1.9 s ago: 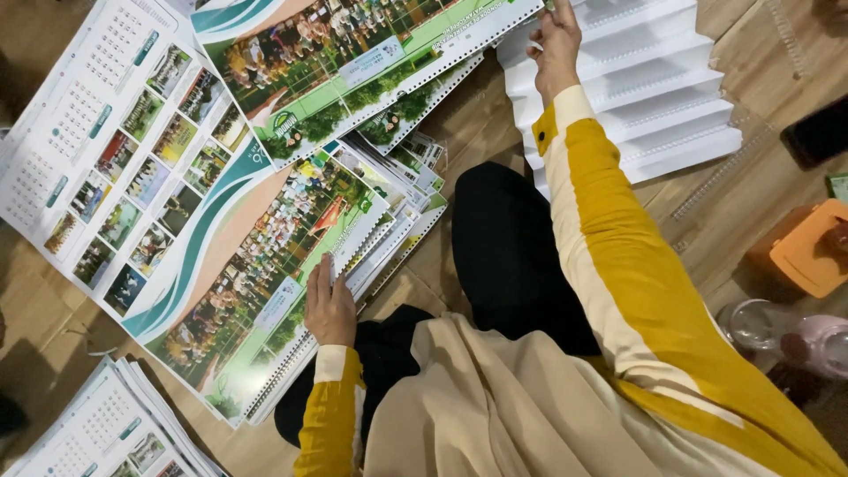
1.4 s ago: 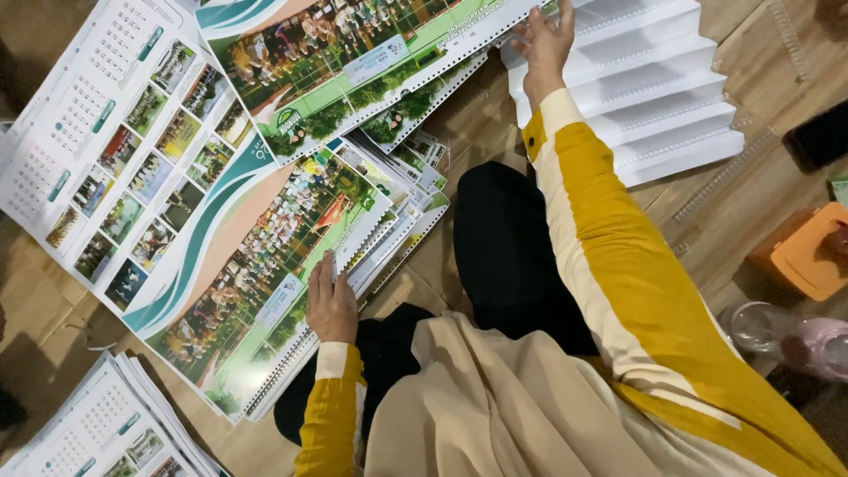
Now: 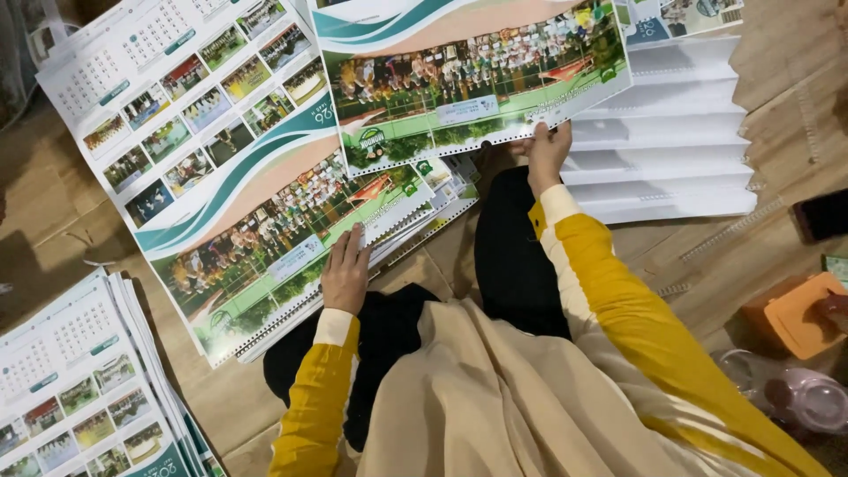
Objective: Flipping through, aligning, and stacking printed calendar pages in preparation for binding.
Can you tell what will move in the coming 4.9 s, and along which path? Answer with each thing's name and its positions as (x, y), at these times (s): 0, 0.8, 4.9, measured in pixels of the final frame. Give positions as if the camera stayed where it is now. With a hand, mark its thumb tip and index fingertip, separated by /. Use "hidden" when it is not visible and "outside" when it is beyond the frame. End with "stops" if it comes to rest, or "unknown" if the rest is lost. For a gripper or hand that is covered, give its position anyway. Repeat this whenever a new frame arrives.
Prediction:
calendar sheet with green group photo: (232, 159) (232, 159) (311, 177)
left hand: (367, 249)/(366, 248) (369, 249)/(368, 248) (74, 102)/(68, 75)
right hand: (541, 126)/(554, 116) (544, 141)/(549, 129) (478, 220)/(476, 205)

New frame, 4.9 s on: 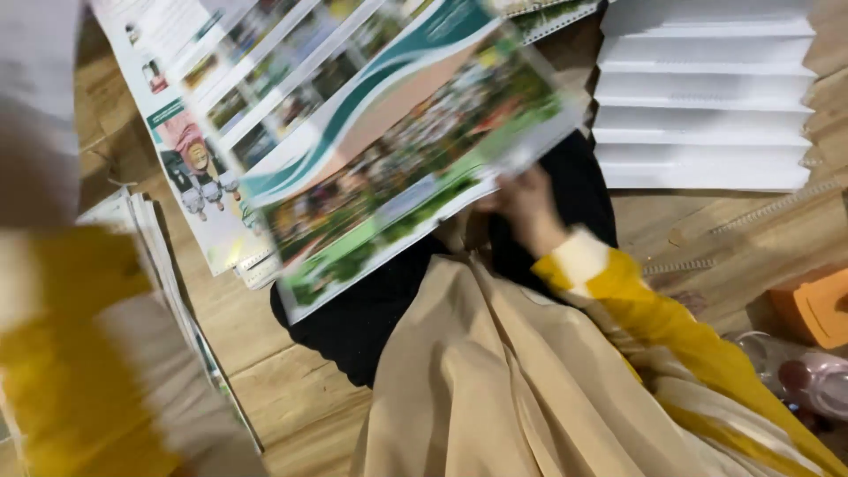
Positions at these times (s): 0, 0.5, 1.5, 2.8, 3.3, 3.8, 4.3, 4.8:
calendar sheet with green group photo: (331, 113) (247, 172) (257, 85) (244, 53) (231, 57) (245, 68) (251, 81) (243, 67)
calendar sheet with green group photo: (33, 106) (405, 34) outside outside outside outside (543, 44) outside
left hand: (95, 1)/outside (451, 143)/(464, 124) (355, 221)/(362, 206) (328, 205)/(345, 192) (344, 210)/(353, 193) (363, 223)/(359, 200) (345, 213)/(349, 198) (330, 207)/(342, 192)
right hand: (500, 173)/(500, 158) (550, 140)/(533, 134) (605, 33)/(609, 48) (616, 133)/(614, 132) (621, 109)/(622, 111) (649, 111)/(651, 109) (645, 49)/(638, 42) outside

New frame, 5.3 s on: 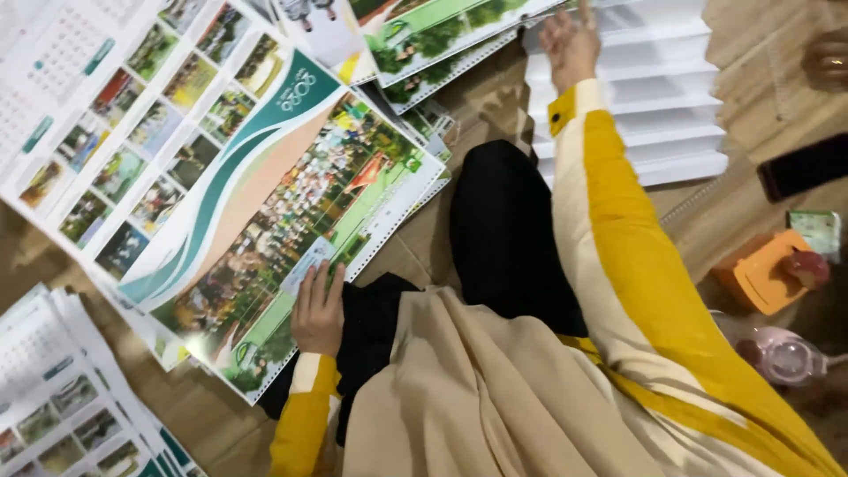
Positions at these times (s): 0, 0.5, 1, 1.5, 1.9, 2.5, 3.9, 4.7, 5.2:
calendar sheet with green group photo: (199, 172) (208, 160) (200, 162) (202, 191) (193, 243) (152, 280) (177, 245) (191, 150) (190, 172)
calendar sheet with green group photo: (437, 20) outside (419, 18) hidden hidden hidden hidden outside outside
calendar sheet with yellow-floored portrait photo: hidden hidden hidden (353, 161) (329, 170) (317, 184) (255, 175) (324, 24) (411, 43)
left hand: (333, 281)/(342, 265) (335, 278)/(344, 261) (337, 273)/(346, 256) (303, 270)/(299, 244) (276, 256)/(256, 239) (200, 325)/(174, 314) (242, 245)/(227, 230) (316, 266)/(323, 246) (295, 249)/(285, 227)
right hand: (564, 27)/outside (536, 54)/outside (509, 53)/(532, 23) (465, 148)/(456, 136) (444, 145)/(446, 154) (450, 144)/(453, 146) (439, 102)/(438, 99) outside outside

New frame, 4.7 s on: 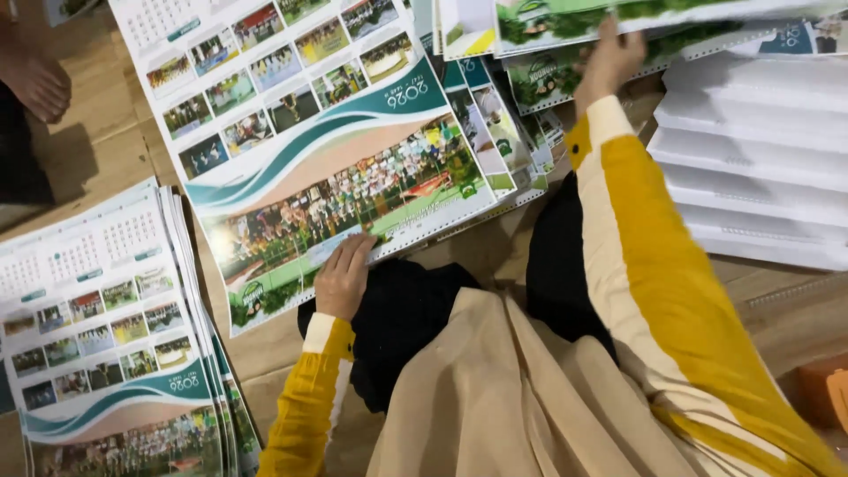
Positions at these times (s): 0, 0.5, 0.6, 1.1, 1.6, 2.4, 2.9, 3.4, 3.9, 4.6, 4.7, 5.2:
calendar sheet with green group photo: (305, 106) (295, 124) (271, 133) (307, 148) (300, 158) (304, 155) (290, 161) (231, 205) (234, 202) (255, 202) (261, 200) (302, 158)
calendar sheet with green group photo: (636, 13) (668, 45) (645, 90) stops
calendar sheet with yellow-floored portrait photo: (470, 27) (537, 95) stops
calendar sheet with paved courtyard group photo: (432, 140) (432, 140) (432, 140) (472, 158) (460, 146) (463, 144) (437, 127) (335, 130) (346, 132) (364, 140) (373, 135) hidden
calendar sheet with building and group photo: hidden hidden hidden hidden hidden (483, 179) (459, 169) (412, 164) (413, 163) (422, 173) (422, 174) (468, 181)
left hand: (357, 250)/(372, 237) (347, 226)/(349, 208) (333, 217)/(339, 198) (387, 225)/(398, 220) (400, 226)/(393, 204) (408, 228)/(400, 213) (379, 212)/(380, 208) (305, 204)/(302, 203) (318, 201)/(314, 197) (333, 195)/(325, 181) (339, 197)/(335, 182) (415, 235)/(399, 217)
right hand: (615, 26)/(638, 32) (698, 54)/(720, 59) (667, 73)/(710, 59) (517, 176)/(521, 163) (490, 181)/(505, 185) (472, 182)/(500, 198) (474, 184)/(485, 180) (485, 193)/(512, 165) (492, 191)/(511, 177) (496, 194)/(510, 199) (496, 195)/(510, 196) (492, 190)/(508, 186)

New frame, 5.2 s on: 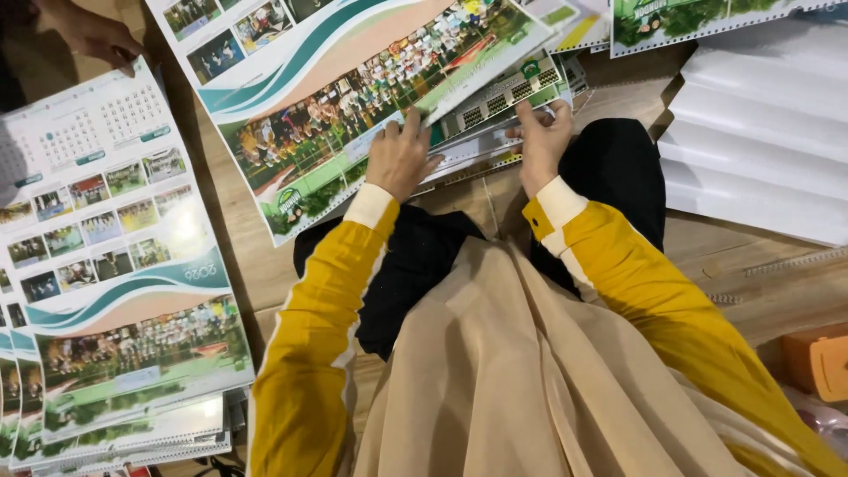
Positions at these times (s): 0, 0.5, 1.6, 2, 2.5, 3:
calendar sheet with green group photo: (325, 46) (240, 26) (331, 47) (317, 50) (362, 140) (360, 137)
left hand: (435, 151)/(421, 128) (217, 17)/(225, 16) (444, 150)/(438, 133) (392, 148)/(411, 134) (407, 286)/(382, 225) (268, 244)/(255, 241)
right hand: (522, 107)/(539, 105) (531, 109)/(535, 123) (521, 110)/(526, 99) (605, 71)/(549, 71) (540, 136)/(536, 113) (516, 121)/(525, 114)

